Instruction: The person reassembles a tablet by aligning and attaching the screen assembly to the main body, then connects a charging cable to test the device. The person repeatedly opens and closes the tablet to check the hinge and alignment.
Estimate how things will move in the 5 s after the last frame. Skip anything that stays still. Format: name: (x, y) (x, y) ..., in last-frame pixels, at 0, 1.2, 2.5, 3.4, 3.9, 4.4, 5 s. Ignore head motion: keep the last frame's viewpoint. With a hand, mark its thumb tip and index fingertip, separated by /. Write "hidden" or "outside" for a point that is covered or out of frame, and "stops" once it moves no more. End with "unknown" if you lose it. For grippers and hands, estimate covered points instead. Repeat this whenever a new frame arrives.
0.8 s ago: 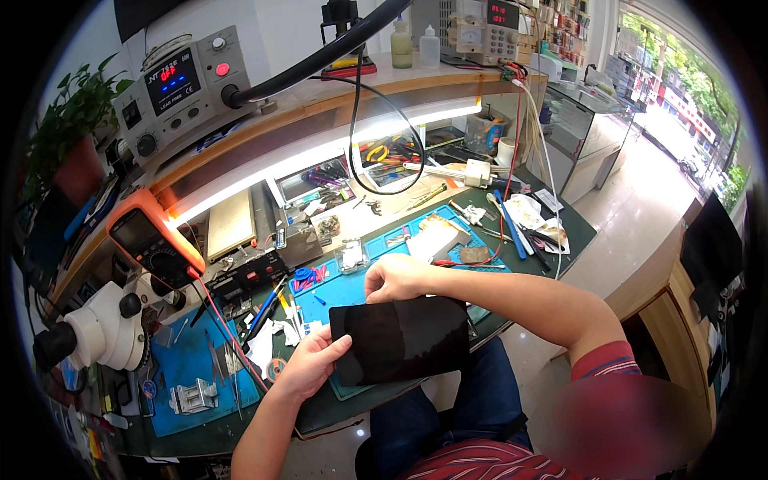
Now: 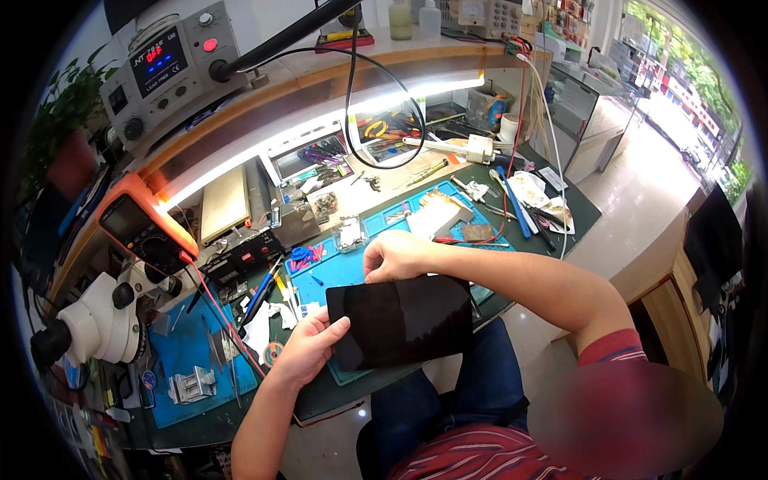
black tablet screen assembly: (401, 323) (383, 309) (454, 262) (459, 292) (452, 300) stops
left hand: (347, 319)/(359, 307) (325, 312)/(336, 297) (319, 305)/(343, 285) (325, 306)/(338, 284) (324, 307)/(337, 287) (323, 305)/(336, 285) (263, 295)/(292, 315)
right hand: (372, 283)/(373, 277) (422, 339)/(402, 304) (464, 294)/(478, 273) (495, 303)/(492, 298) (495, 314)/(493, 333) (493, 319)/(486, 334) (488, 375)/(490, 351)

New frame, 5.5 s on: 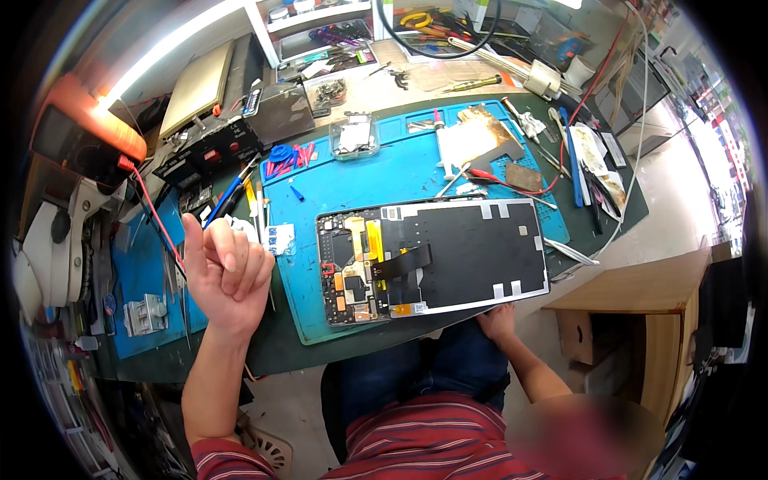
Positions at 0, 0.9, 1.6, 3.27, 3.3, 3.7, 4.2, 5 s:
left hand: (187, 213)/(222, 269) (226, 222)/(241, 239) (227, 216)/(242, 232) (218, 206)/(229, 225) (218, 206)/(229, 226) (218, 213)/(234, 226) (320, 285)/(331, 275) (345, 303)/(364, 274)

